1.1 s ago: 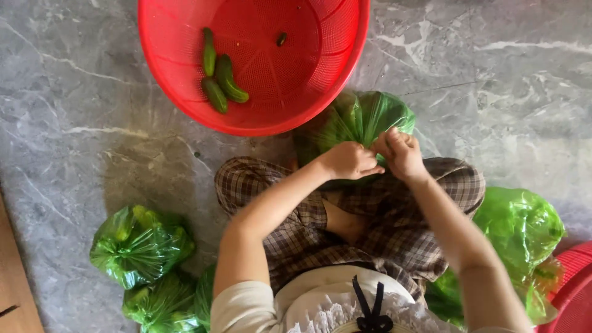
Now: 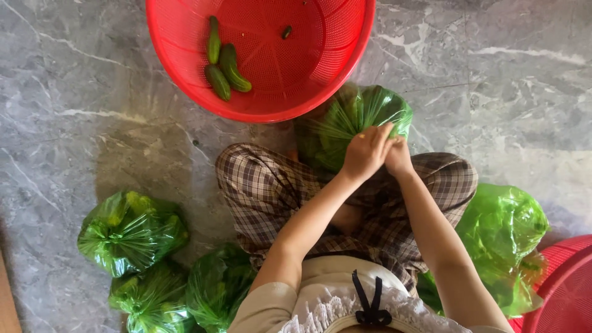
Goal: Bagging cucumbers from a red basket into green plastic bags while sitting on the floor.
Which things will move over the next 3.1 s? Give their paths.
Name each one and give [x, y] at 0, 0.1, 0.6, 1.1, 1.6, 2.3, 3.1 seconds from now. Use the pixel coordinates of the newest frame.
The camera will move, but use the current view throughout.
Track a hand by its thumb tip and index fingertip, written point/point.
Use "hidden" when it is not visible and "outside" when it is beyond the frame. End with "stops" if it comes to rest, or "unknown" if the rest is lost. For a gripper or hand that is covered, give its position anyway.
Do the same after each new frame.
left hand: [392, 137]/[392, 124] [400, 142]/[398, 125] [386, 156]/[394, 146] [363, 142]/[370, 137] [368, 139]/[374, 136] [366, 139]/[369, 139] [360, 136]/[362, 136]

